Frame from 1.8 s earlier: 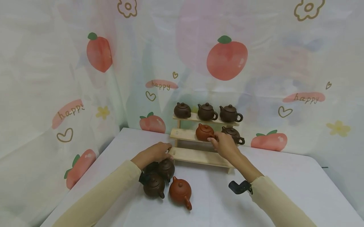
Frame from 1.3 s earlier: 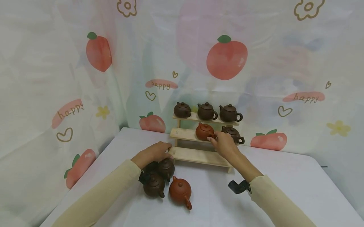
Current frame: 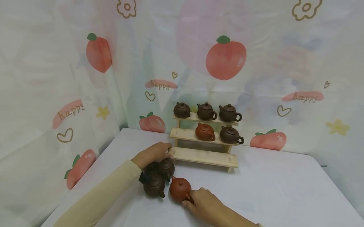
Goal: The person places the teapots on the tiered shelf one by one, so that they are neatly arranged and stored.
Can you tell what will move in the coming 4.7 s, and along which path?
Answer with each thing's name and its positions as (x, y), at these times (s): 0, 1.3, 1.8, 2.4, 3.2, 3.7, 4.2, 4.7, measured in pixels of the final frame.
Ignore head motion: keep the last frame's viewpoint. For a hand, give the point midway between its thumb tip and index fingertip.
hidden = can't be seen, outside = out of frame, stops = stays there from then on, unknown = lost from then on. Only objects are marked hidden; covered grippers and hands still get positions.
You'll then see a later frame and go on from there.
round red-orange clay teapot: (180, 189) (183, 178) (182, 147) (181, 132) (180, 129) stops
right hand: (195, 204) (199, 190) (197, 159) (194, 142) (192, 138) (193, 150) (180, 173) (180, 177)

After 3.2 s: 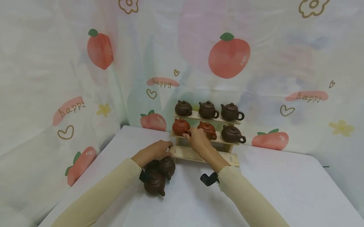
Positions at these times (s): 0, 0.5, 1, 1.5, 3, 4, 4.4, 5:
dark brown clay teapot: (167, 166) (167, 166) (167, 166) (168, 166) (182, 175) (226, 152) (231, 153) (230, 154)
right hand: (193, 137) (194, 149) (181, 172) (181, 176) (197, 183) (240, 165) (245, 166) (245, 165)

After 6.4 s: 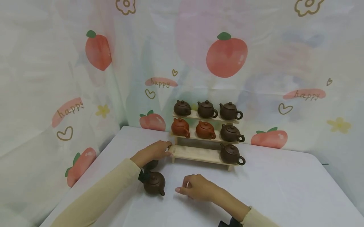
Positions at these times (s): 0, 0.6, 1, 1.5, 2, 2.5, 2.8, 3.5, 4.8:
dark brown clay teapot: (154, 183) (155, 184) (155, 185) (160, 187) (171, 186) (192, 164) (201, 153) (204, 151) (205, 151)
right hand: (187, 190) (172, 192) (172, 193) (178, 194) (190, 193) (206, 174) (214, 166) (216, 162) (213, 179)

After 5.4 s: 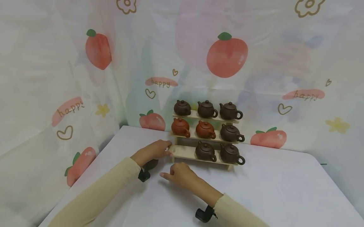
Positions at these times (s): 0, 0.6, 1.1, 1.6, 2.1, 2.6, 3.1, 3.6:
round dark brown clay teapot: (151, 164) (151, 164) (151, 165) (152, 165) (166, 171) (180, 168) (184, 152) (180, 148)
right hand: (173, 178) (157, 170) (161, 166) (166, 171) (180, 180) (194, 178) (197, 163) (193, 158)

